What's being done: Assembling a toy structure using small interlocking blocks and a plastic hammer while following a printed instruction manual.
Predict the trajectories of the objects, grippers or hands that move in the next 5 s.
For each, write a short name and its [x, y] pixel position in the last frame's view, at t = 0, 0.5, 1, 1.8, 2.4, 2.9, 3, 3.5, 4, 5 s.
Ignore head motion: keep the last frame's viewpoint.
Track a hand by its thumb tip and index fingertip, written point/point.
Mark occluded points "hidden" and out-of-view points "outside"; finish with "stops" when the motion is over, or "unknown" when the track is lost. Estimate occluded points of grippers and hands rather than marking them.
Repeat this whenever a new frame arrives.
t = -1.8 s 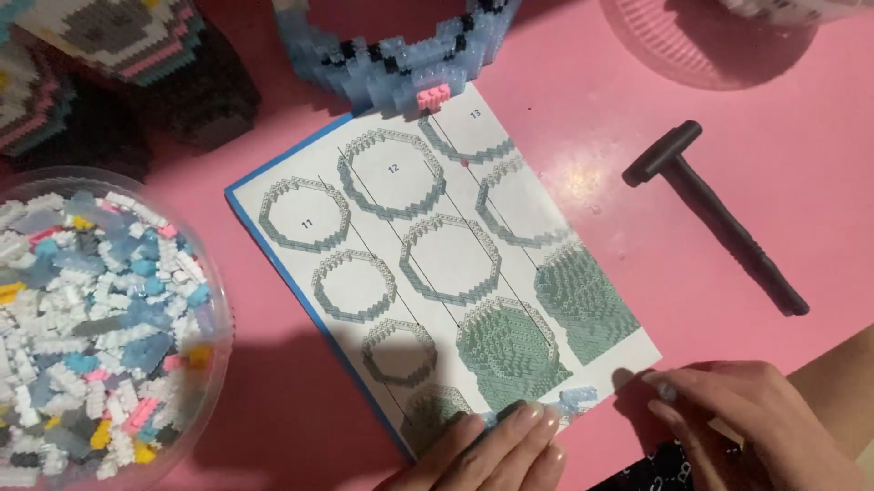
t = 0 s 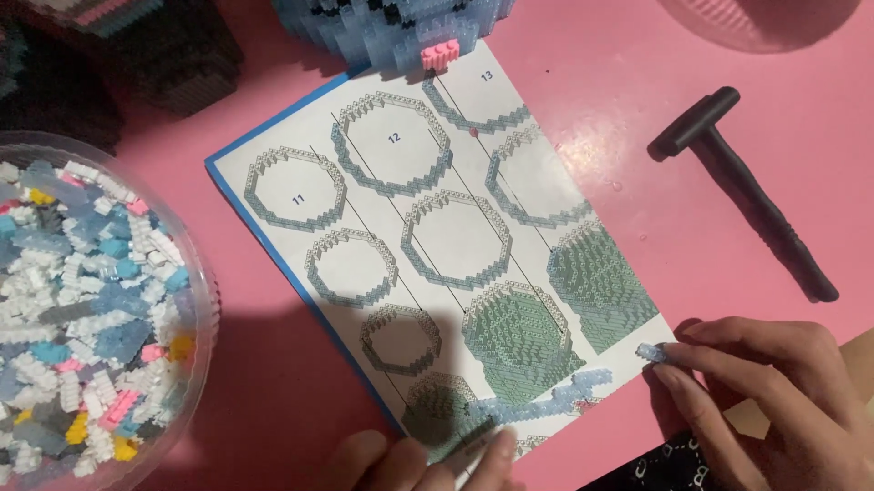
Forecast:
strip of joined light blue blocks: hidden [534, 409] [533, 411] [518, 433] [515, 443] [512, 440] [509, 442] [508, 435] [509, 432] [518, 454]
small light blue block: [650, 352] [658, 354] [649, 349] [566, 352] [558, 362] [530, 370] [527, 370] [512, 368] hidden hidden
right hand: [655, 362]/[668, 348] [665, 402]/[673, 337] [656, 376]/[638, 320] [565, 388]/[568, 317] [563, 397]/[551, 331] [542, 400]/[530, 341] [532, 394]/[522, 338] [515, 382]/[510, 341] [530, 411]/[512, 341] unknown

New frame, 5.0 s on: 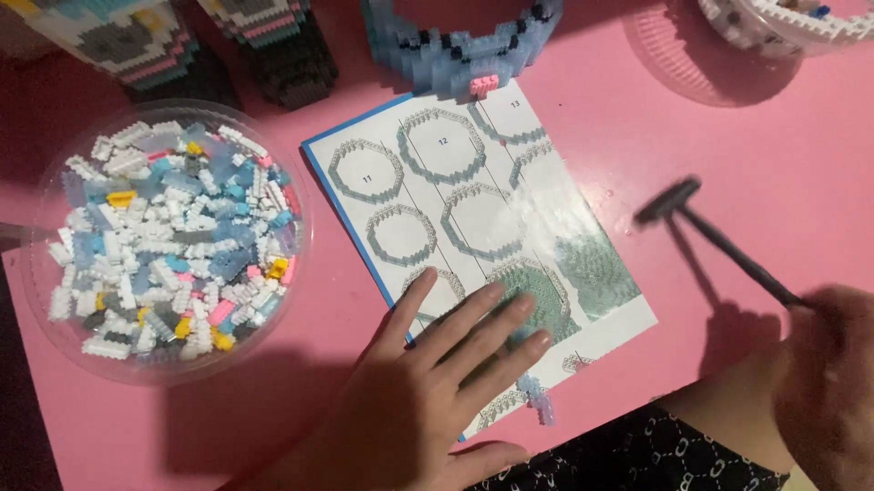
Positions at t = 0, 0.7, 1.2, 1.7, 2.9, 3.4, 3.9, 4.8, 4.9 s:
black plastic hammer: hidden [630, 352] [736, 217] [692, 199] stops
printed instruction manual: [475, 243] [475, 243] [475, 243] [475, 243] [475, 243] [475, 243] [475, 243] [484, 255] [476, 269]
strip of joined light blue blocks: [527, 375] [501, 423] [494, 432] [530, 340] [533, 331] [529, 339] [530, 331] [598, 408] [598, 408]
left hand: [531, 451]/[548, 335] [532, 462]/[534, 350] [495, 377]/[476, 387] [496, 417]/[496, 406] [527, 402]/[488, 345] [533, 404]/[516, 365] [524, 403]/[501, 353] [424, 440]/[450, 375] [449, 441]/[462, 395]

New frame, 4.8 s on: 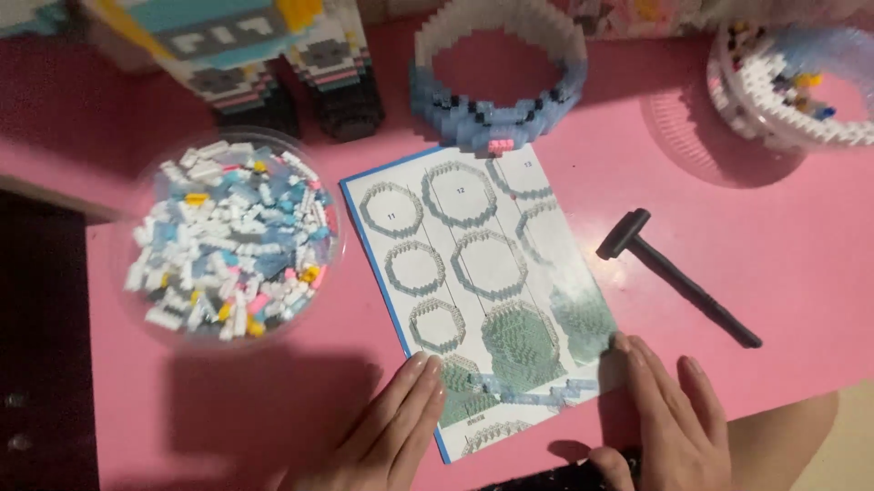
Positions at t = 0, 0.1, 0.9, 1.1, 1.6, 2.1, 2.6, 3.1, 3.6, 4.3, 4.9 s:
printed instruction manual: [485, 284] [476, 294] [474, 271] [478, 268] [476, 261] stops
strip of joined light blue blocks: [530, 396] [530, 396] [530, 396] [530, 396] [560, 324] [552, 319] [549, 322] [544, 326] [542, 332] [537, 355] [520, 316]
left hand: [408, 438]/[439, 385] [430, 444]/[447, 404] [532, 486]/[483, 380] [472, 420]/[481, 340] [493, 322]/[499, 321] [493, 370]/[523, 329] [512, 408]/[526, 331] [517, 429]/[518, 317] [514, 419]/[529, 341] [515, 379]/[506, 337] [481, 316]/[491, 318]
right hand: [598, 450]/[628, 344] [600, 452]/[625, 339] [627, 370]/[623, 267] [650, 361]/[637, 263] [597, 359]/[608, 315] [599, 384]/[611, 315] [591, 390]/[582, 322] [582, 399]/[573, 334] [573, 380]/[593, 330] [591, 392]/[601, 364] [549, 379]/[576, 324]

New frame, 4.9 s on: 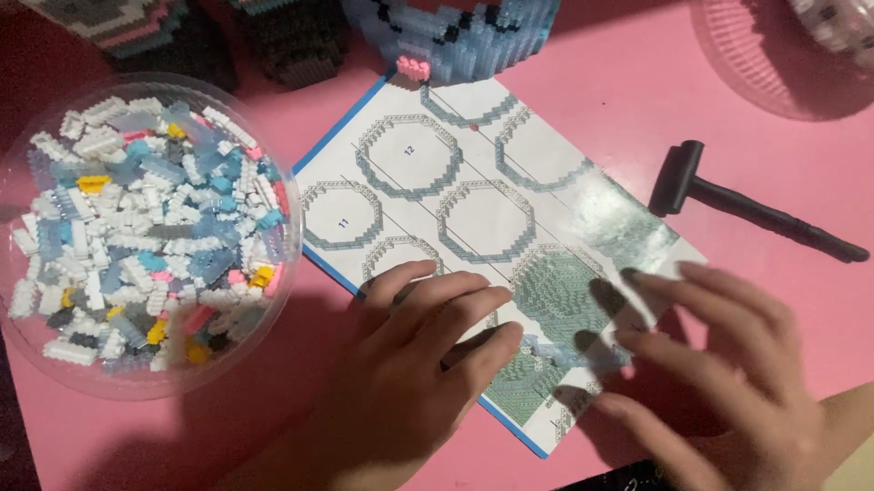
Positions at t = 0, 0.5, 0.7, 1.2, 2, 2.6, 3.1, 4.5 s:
strip of joined light blue blocks: [564, 356] [560, 339] [561, 335] [563, 336] [559, 335] [558, 335] [563, 346] [571, 339]
left hand: [498, 330]/[512, 334] [492, 324]/[503, 327] [495, 328]/[496, 327] [504, 321]/[500, 334] [509, 329]/[503, 336] [507, 329]/[500, 336] [518, 347]/[506, 361] [546, 381]/[532, 363]
right hand: [587, 398]/[622, 329] [537, 357]/[542, 342] [544, 357]/[544, 346] [538, 368]/[539, 353] [540, 366]/[537, 341] [537, 367]/[534, 344] [551, 378]/[567, 334] [556, 377]/[553, 359]

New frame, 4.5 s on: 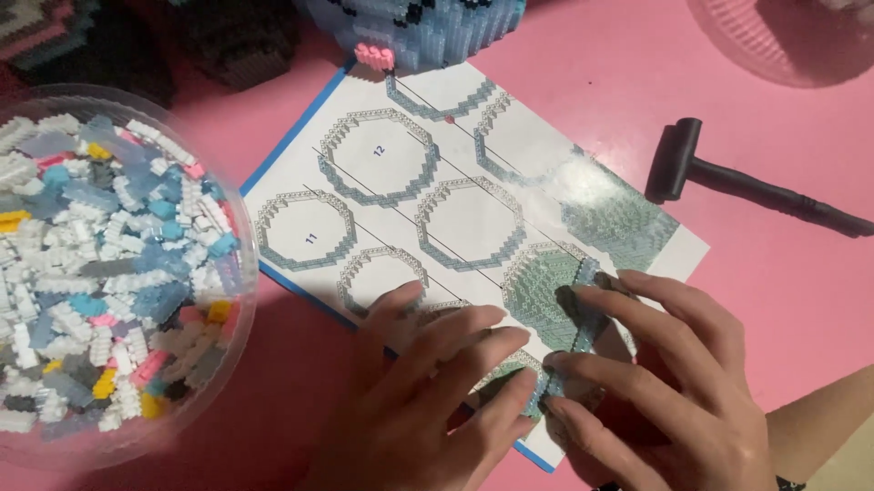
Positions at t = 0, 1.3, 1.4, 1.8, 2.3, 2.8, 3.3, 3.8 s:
strip of joined light blue blocks: [571, 348] [568, 347] [567, 347] [568, 347] [568, 346] [566, 351] [576, 355] [581, 383]
left hand: [546, 393]/[529, 380] [535, 388]/[519, 391] [533, 388]/[519, 390] [530, 386]/[520, 390] [532, 391]/[520, 393] [532, 385]/[519, 396] [531, 387]/[516, 393] [504, 385]/[513, 387]
right hand: [557, 390]/[552, 368] [545, 396]/[552, 371] [545, 394]/[552, 371] [545, 392]/[555, 372] [544, 391]/[554, 373] [541, 393]/[545, 370] [553, 465]/[553, 393] [595, 484]/[619, 355]

